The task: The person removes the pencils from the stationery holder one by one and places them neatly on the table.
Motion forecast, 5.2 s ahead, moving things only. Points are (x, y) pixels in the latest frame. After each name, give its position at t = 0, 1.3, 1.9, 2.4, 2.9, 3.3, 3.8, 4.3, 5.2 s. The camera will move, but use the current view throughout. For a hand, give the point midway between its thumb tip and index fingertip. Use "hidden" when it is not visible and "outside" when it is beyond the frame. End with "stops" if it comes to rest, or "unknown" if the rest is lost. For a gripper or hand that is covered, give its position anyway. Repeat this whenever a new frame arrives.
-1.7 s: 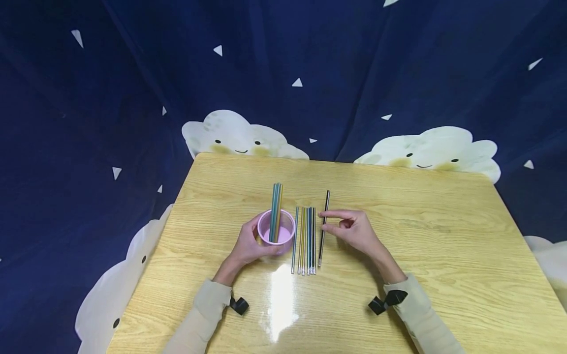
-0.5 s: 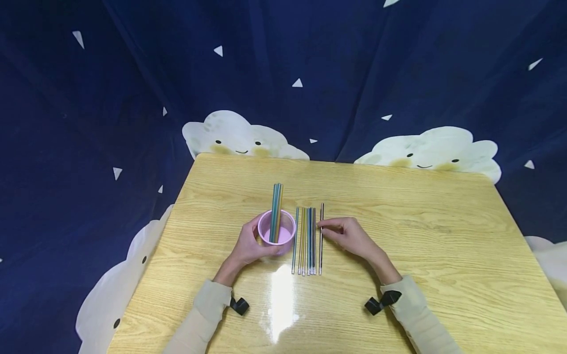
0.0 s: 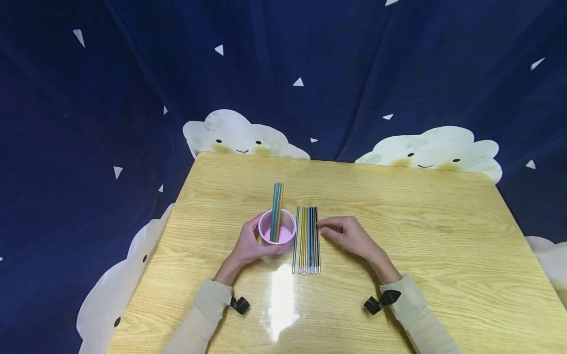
yellow pencil: hidden (280, 212) (280, 212) (280, 212) (280, 213) (283, 212) (288, 209) (292, 206) (296, 204)
right hand: (322, 228) (292, 216) (284, 216) (280, 216) (280, 217) (283, 215) (289, 209) (294, 204) (300, 198)

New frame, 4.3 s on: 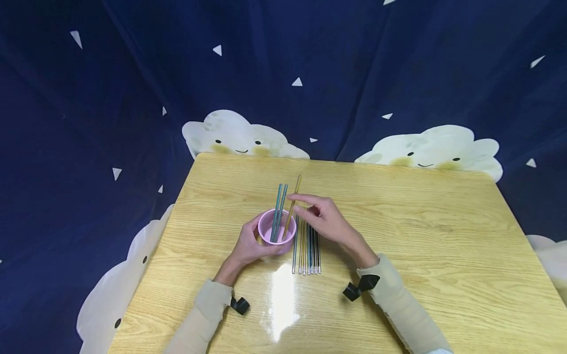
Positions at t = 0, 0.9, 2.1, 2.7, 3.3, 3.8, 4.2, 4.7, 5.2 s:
yellow pencil: (291, 206) (296, 204) (317, 207) (326, 214) (328, 221) (326, 229) (325, 235) (324, 236) (321, 238)
right hand: (293, 204) (300, 199) (319, 201) (327, 207) (327, 214) (326, 221) (325, 224) stops

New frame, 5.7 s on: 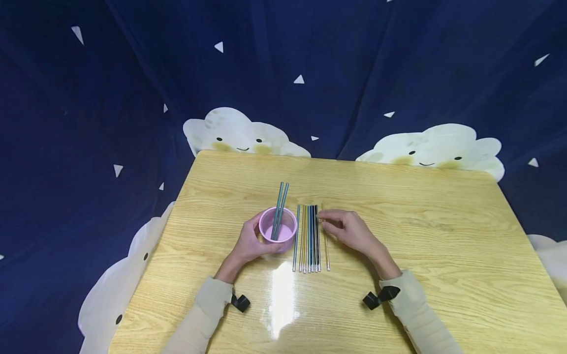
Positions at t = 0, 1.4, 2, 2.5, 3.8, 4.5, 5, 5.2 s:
teal striped pencil: (282, 210) (282, 210) (281, 210) (284, 209) (309, 197) (321, 200) (329, 213) (332, 216)
right hand: (322, 220) (286, 213) (283, 214) (286, 212) (314, 193) (327, 193) (330, 206) (332, 209)

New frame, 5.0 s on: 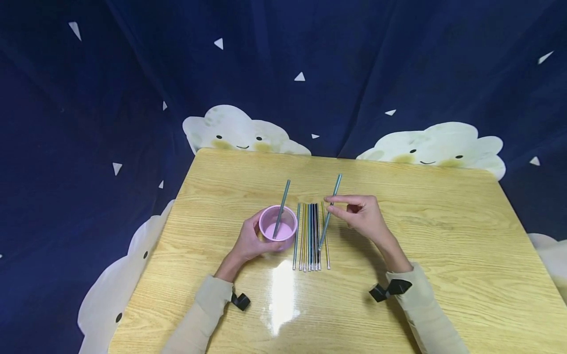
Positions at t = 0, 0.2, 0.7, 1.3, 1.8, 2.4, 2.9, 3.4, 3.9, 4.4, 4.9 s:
teal striped pencil: (330, 212) (333, 215) (336, 223) (331, 229) (331, 232) (328, 235) (332, 241) stops
right hand: (331, 205) (332, 207) (334, 216) (330, 220) (330, 225) (329, 225) (326, 221) (303, 213) (289, 208) stops

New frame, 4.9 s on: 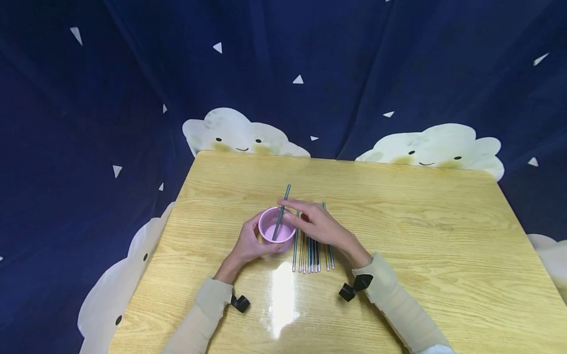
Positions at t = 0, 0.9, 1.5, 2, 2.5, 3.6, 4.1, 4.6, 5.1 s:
teal striped pencil: (282, 212) (283, 211) (289, 207) (299, 201) (313, 200) (335, 219) (345, 228) (339, 234) (335, 234)
right hand: (285, 210) (287, 210) (293, 202) (306, 193) (319, 191) (334, 207) (343, 215) (338, 219) (332, 219)

